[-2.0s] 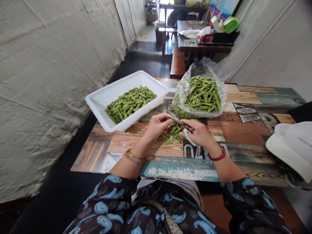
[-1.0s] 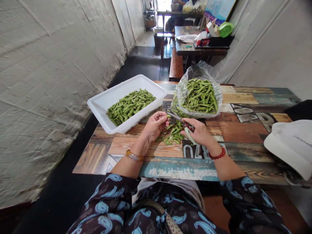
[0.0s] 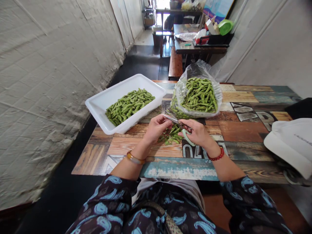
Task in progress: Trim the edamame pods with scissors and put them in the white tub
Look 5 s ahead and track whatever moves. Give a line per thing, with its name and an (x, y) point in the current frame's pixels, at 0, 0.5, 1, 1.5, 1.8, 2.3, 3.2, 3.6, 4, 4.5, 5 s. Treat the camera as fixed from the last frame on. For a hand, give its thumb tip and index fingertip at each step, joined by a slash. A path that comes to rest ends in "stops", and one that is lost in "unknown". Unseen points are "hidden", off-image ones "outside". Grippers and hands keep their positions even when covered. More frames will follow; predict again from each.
scissors with pale green handle: (180, 125) (188, 121) (187, 123) (184, 124) (182, 126) (183, 125) (182, 126) (182, 127) (182, 126) (183, 123) (181, 125)
left hand: (173, 122)/(172, 122) (171, 121)/(168, 123) (173, 130)/(173, 131) (172, 120)/(170, 120) (172, 121)/(171, 123) (173, 121)/(173, 125) (173, 123)/(175, 126) (173, 123)/(175, 124) (173, 123)/(171, 125) (167, 116)/(164, 116) (173, 121)/(171, 120)
right hand: (179, 134)/(178, 122) (184, 126)/(184, 117) (183, 127)/(183, 117) (181, 132)/(181, 120) (181, 133)/(180, 122) (182, 133)/(180, 121) (182, 135)/(180, 124) (182, 134)/(180, 125) (181, 134)/(179, 124) (182, 131)/(181, 120) (178, 134)/(178, 122)

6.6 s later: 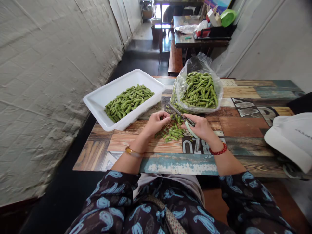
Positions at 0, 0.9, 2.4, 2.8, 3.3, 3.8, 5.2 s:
handful of green edamame pods: (164, 117) hidden (167, 120) (166, 120) (166, 122) (174, 124) (164, 117)

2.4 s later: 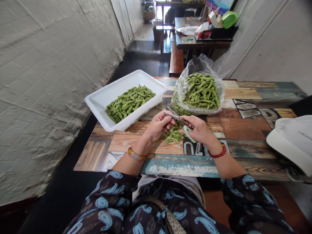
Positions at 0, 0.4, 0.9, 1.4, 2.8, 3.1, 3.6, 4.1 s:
scissors with pale green handle: (182, 122) (181, 122) (182, 122) (188, 119) (183, 122) (183, 123) (182, 121) (180, 122)
handful of green edamame pods: (168, 121) (168, 121) (167, 123) (175, 125) (166, 118) (166, 118) (162, 113) (164, 116)
left hand: (174, 117)/(172, 117) (174, 117)/(171, 118) (172, 116)/(171, 116) (178, 127)/(180, 128) (175, 118)/(174, 121) (175, 118)/(172, 123) (170, 114)/(165, 115) (172, 114)/(166, 116)
right hand: (180, 131)/(179, 118) (179, 131)/(179, 119) (180, 129)/(179, 118) (184, 123)/(185, 114) (180, 131)/(179, 119) (179, 131)/(179, 119) (180, 128)/(180, 118) (178, 130)/(178, 118)

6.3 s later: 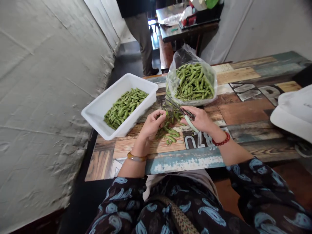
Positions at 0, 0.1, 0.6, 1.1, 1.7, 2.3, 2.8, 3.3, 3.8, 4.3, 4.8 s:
scissors with pale green handle: (184, 114) (182, 115) (179, 119) (179, 120) (181, 116) (177, 118) (177, 120) (176, 119) (182, 113) (182, 116) (180, 115)
handful of green edamame pods: (161, 117) (164, 115) (159, 118) (159, 118) (158, 118) (162, 121) (164, 123) (165, 124) (152, 118) stops
right hand: (179, 121)/(179, 109) (178, 124)/(178, 111) (178, 128)/(175, 116) (178, 129)/(175, 117) (180, 124)/(178, 114) (176, 127)/(174, 116) (176, 128)/(174, 116) (176, 128)/(174, 116) (180, 120)/(179, 110) (179, 121)/(178, 111) (178, 124)/(177, 112)

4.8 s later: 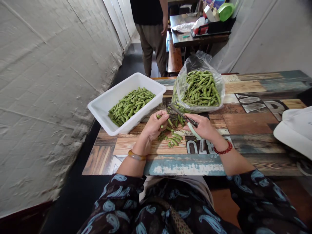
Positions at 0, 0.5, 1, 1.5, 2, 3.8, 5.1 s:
scissors with pale green handle: (186, 119) (184, 123) (183, 123) (185, 119) (182, 122) (190, 116) (203, 106)
left hand: (171, 115)/(166, 118) (175, 121)/(171, 121) (175, 121)/(170, 121) (163, 111)/(158, 114) (169, 112)/(163, 116) unknown
right hand: (183, 127)/(183, 116) (182, 133)/(180, 121) (182, 132)/(179, 121) (183, 129)/(183, 117) (180, 130)/(180, 119) (187, 123)/(187, 112) (198, 111)/(198, 102)

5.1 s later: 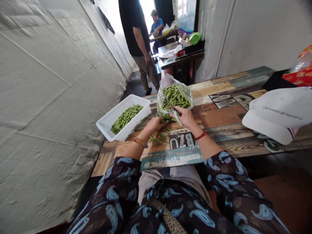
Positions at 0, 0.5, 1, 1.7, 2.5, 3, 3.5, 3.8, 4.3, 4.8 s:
scissors with pale green handle: (175, 110) (170, 120) (165, 132) (159, 122) (161, 123) (161, 122) (161, 122) (162, 123) (166, 121) (163, 117)
green edamame pod: hidden (150, 133) (146, 133) (144, 120) (146, 122) (143, 120) (145, 121) (149, 121) (144, 123) (153, 122)
left hand: (166, 126)/(161, 124) (151, 128)/(152, 129) (150, 132)/(153, 133) (149, 119)/(151, 123) (151, 121)/(152, 123) (144, 116)/(144, 119) (149, 118)/(149, 121) (150, 118)/(152, 122) (143, 117)/(148, 118) (156, 120)/(155, 123)
right hand: (171, 115)/(172, 108) (165, 126)/(164, 117) (163, 140)/(162, 128) (158, 130)/(156, 120) (161, 129)/(159, 121) (160, 129)/(158, 119) (159, 130)/(158, 120) (161, 128)/(160, 121) (163, 127)/(164, 118) (158, 125)/(160, 116)

